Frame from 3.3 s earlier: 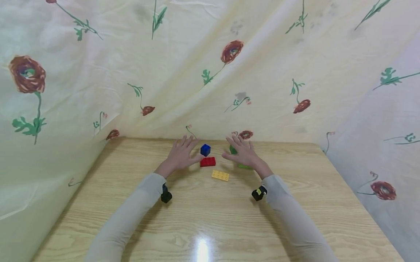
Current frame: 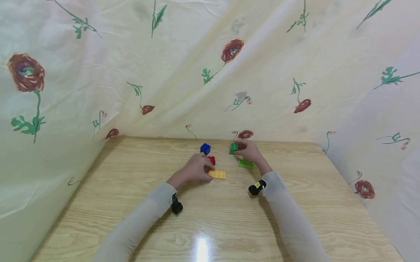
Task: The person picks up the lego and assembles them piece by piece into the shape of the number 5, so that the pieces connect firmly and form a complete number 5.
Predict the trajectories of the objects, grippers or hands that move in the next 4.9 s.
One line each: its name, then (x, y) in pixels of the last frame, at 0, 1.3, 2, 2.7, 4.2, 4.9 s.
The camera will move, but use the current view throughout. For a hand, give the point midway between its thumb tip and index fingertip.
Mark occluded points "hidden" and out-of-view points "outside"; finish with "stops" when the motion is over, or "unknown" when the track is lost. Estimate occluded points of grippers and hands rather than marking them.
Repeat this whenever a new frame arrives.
dark green square lego brick: (234, 148) (231, 147) (227, 156) (225, 162) (222, 169) (222, 170)
right hand: (241, 147) (239, 146) (236, 156) (232, 162) (229, 167) (229, 167)

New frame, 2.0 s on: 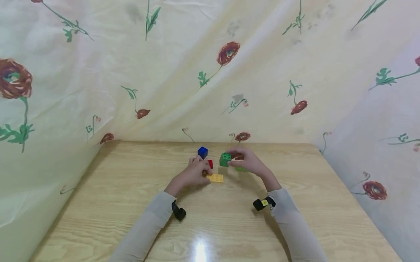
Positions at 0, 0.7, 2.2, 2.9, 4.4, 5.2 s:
dark green square lego brick: (225, 159) (222, 165) (220, 172) stops
right hand: (233, 158) (230, 165) (227, 170) stops

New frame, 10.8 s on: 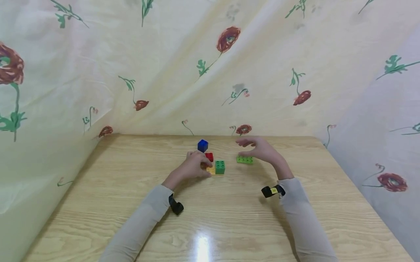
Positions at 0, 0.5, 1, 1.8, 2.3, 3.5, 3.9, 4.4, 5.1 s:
lime green flat lego plate: (245, 160) (245, 160) (245, 160) (244, 159) (243, 158) (232, 154) (229, 150) (227, 147) (224, 147)
right hand: (244, 148) (254, 152) (255, 157) (254, 160) (254, 160) (242, 154) (239, 152) (237, 149) (233, 149)

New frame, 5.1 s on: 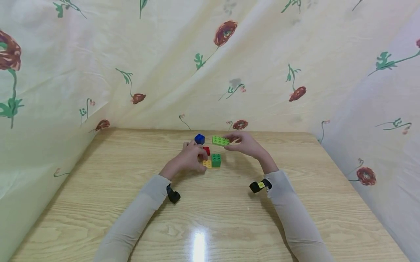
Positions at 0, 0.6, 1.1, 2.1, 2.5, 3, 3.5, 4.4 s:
lime green flat lego plate: (220, 141) (218, 142) (215, 148) (212, 156) stops
right hand: (230, 143) (228, 144) (224, 149) (222, 157) stops

